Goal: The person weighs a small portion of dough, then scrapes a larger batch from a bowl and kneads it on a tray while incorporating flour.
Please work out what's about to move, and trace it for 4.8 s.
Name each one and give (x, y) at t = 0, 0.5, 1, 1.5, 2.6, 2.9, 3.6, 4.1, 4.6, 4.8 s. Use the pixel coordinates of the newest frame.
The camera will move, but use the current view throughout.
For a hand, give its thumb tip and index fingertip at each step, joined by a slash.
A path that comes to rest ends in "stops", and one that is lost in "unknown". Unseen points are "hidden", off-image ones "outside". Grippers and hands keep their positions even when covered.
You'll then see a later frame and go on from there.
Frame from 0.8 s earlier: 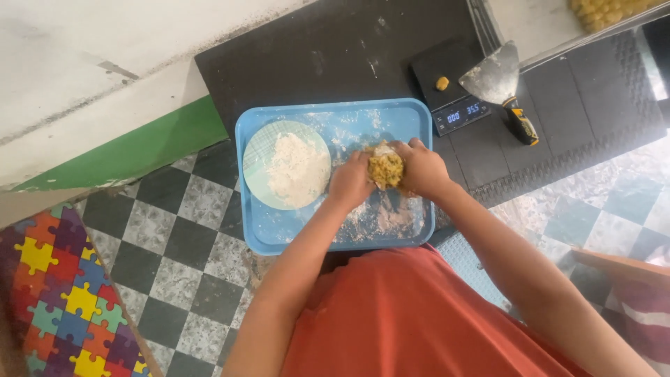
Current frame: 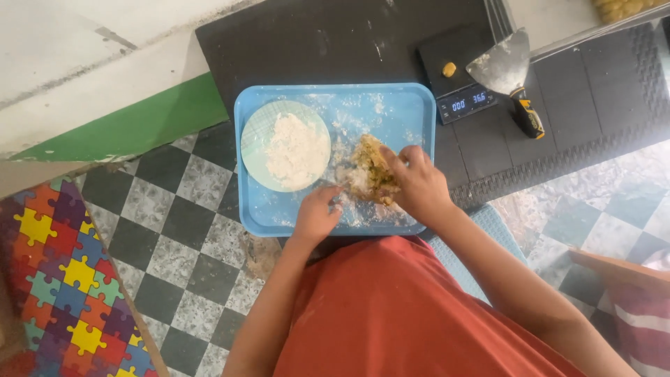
large lump of yellow dough: (372, 172) (367, 179) (361, 153) (383, 137) (362, 162) (355, 168) (379, 146) (374, 173) (378, 152) (378, 143)
left hand: (342, 206)/(342, 189) (328, 214)/(317, 211) (333, 217)/(321, 210) (333, 214)/(319, 209) (329, 213)/(320, 209) (327, 205)/(318, 208) (328, 209)/(315, 208) stops
right hand: (388, 190)/(384, 149) (336, 197)/(348, 155) (339, 155)/(365, 126) (383, 113)/(416, 101) (354, 142)/(366, 113) (337, 174)/(354, 137) (355, 134)/(367, 109) (357, 200)/(363, 173) (340, 151)/(348, 126) (347, 124)/(360, 105)

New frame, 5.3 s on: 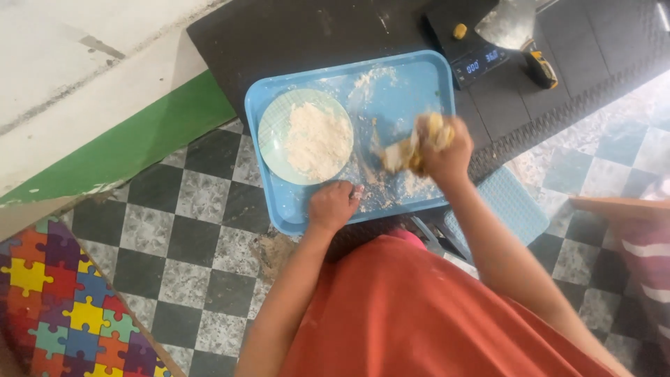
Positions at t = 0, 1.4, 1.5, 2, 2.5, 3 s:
large lump of yellow dough: (421, 146) (399, 133) (394, 135) (394, 139) (371, 90) (365, 115)
blue plastic tray: (354, 141) (331, 126) stops
left hand: (355, 196)/(347, 195) (355, 180)/(338, 182) (353, 180)/(337, 181) (359, 181)/(342, 184) (358, 181)/(341, 185) (356, 178)/(343, 179)
right hand: (422, 138)/(436, 130) (376, 148)/(365, 100) (393, 153)/(363, 98) (391, 145)/(402, 113) (363, 122)/(381, 94) (331, 123)/(347, 73)

